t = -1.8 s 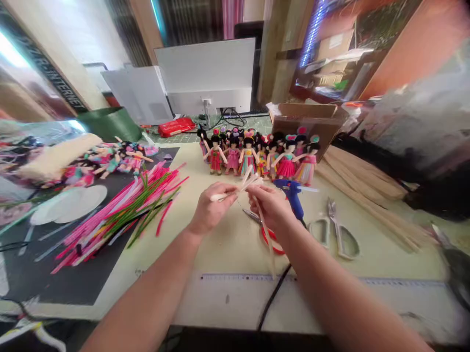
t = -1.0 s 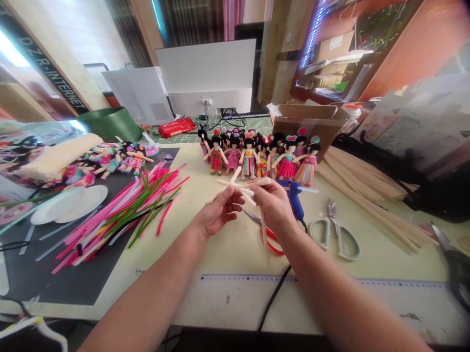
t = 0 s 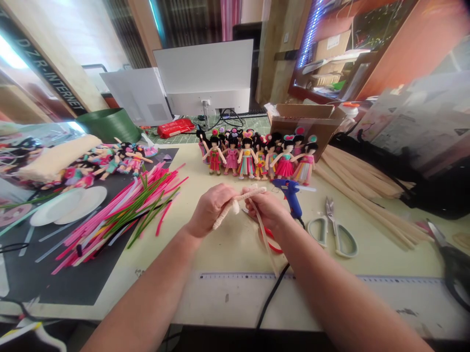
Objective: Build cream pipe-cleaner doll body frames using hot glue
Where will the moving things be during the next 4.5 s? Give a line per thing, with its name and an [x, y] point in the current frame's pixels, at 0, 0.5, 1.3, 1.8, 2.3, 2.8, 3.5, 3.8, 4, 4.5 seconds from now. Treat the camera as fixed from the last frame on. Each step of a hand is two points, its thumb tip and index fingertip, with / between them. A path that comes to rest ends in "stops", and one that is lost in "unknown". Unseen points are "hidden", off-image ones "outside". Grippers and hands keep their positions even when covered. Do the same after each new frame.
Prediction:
cream pipe-cleaner doll body frame: [235, 199] [245, 189] [235, 189] [239, 188] [235, 186] [233, 186] [232, 190] [237, 196] [239, 194] [241, 190]
left hand: [238, 201]/[244, 199] [215, 177]/[217, 190] [235, 188]/[238, 192] [234, 195]/[235, 192] [230, 189]/[226, 183] [227, 185]/[239, 190] [234, 192]/[234, 189] [234, 198]/[242, 192] [237, 199]/[243, 193] [219, 179]/[230, 197]
right hand: [242, 196]/[245, 194] [259, 178]/[260, 182] [249, 181]/[250, 186] [248, 184]/[254, 190] [252, 183]/[255, 182] [253, 180]/[255, 183] [245, 186]/[248, 191] [245, 186]/[249, 192] [246, 186]/[253, 192] [259, 176]/[261, 180]

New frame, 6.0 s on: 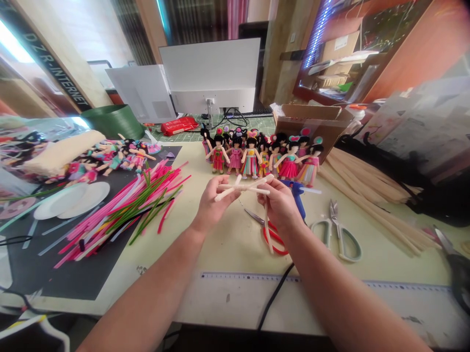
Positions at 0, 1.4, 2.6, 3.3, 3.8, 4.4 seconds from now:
left hand: [239, 192]/[231, 179] [239, 197]/[240, 199] [239, 189]/[243, 196] [241, 199]/[246, 189] [233, 188]/[235, 188] [236, 188]/[238, 190]
right hand: [257, 183]/[260, 187] [247, 188]/[251, 193] [256, 182]/[258, 185] [254, 187]/[261, 190] [259, 181]/[264, 186] [254, 183]/[259, 189]

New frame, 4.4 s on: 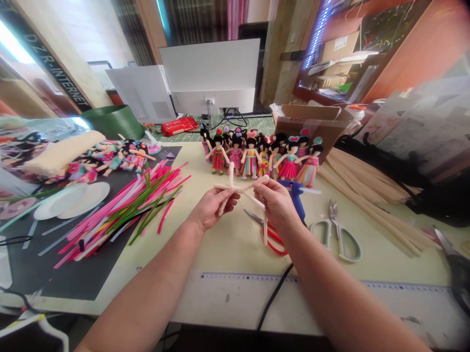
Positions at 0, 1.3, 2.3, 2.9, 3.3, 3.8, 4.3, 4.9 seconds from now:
cream pipe-cleaner doll body frame: [233, 190] [238, 188] [241, 187] [237, 183] [231, 190] [231, 186] [241, 195] [240, 189]
left hand: [235, 188]/[238, 190] [227, 183]/[239, 192] [233, 193]/[237, 190] [224, 181]/[230, 185] [232, 186]/[238, 192] [235, 189]/[235, 185] [238, 197]/[245, 190] [224, 181]/[241, 194]

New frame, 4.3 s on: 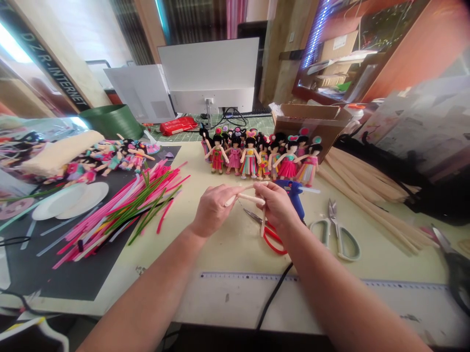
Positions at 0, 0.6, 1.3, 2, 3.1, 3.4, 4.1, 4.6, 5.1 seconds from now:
cream pipe-cleaner doll body frame: [240, 195] [239, 189] [238, 187] [238, 187] [232, 186] [239, 192] stops
left hand: [237, 196]/[245, 189] [223, 180]/[240, 193] [238, 193]/[239, 190] [222, 186]/[220, 176] [236, 188]/[238, 186] [239, 196]/[245, 187] [225, 187]/[227, 188] [236, 188]/[240, 193] [237, 194]/[240, 189]
right hand: [252, 183]/[259, 190] [260, 179]/[265, 182] [254, 182]/[259, 186] [260, 181]/[264, 184] [252, 183]/[257, 188] [255, 181]/[260, 188] [264, 179]/[269, 181] [256, 180]/[260, 185] [254, 185]/[259, 187]

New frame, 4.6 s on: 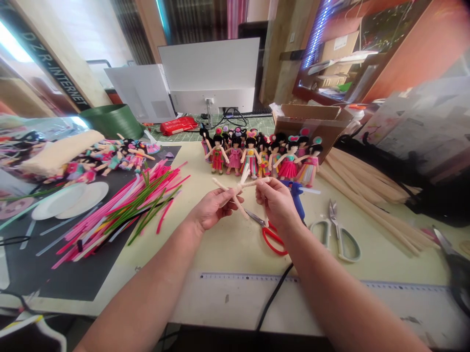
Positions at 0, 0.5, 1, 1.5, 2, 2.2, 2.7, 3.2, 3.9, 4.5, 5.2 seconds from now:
cream pipe-cleaner doll body frame: [236, 190] [239, 191] [237, 190] [236, 184] [229, 187] [231, 186] [240, 195] [233, 182] [234, 188] [236, 191] [238, 180]
left hand: [236, 189]/[240, 193] [237, 194]/[240, 189] [235, 193]/[236, 182] [221, 178]/[234, 184] [234, 187]/[235, 187] [235, 189]/[235, 185] [237, 198]/[247, 191] [229, 184]/[227, 191] [237, 191]/[237, 188] [234, 193]/[241, 187] [221, 184]/[232, 184]

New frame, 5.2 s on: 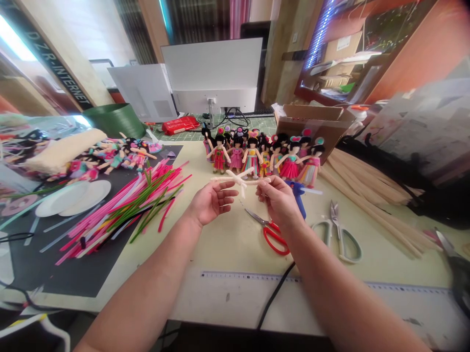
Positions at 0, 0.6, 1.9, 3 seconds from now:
cream pipe-cleaner doll body frame: [239, 180] [232, 189] [232, 182] [233, 186]
left hand: [223, 184]/[234, 184] [234, 189]/[240, 191] [232, 183]/[220, 185] [237, 188]/[235, 184]

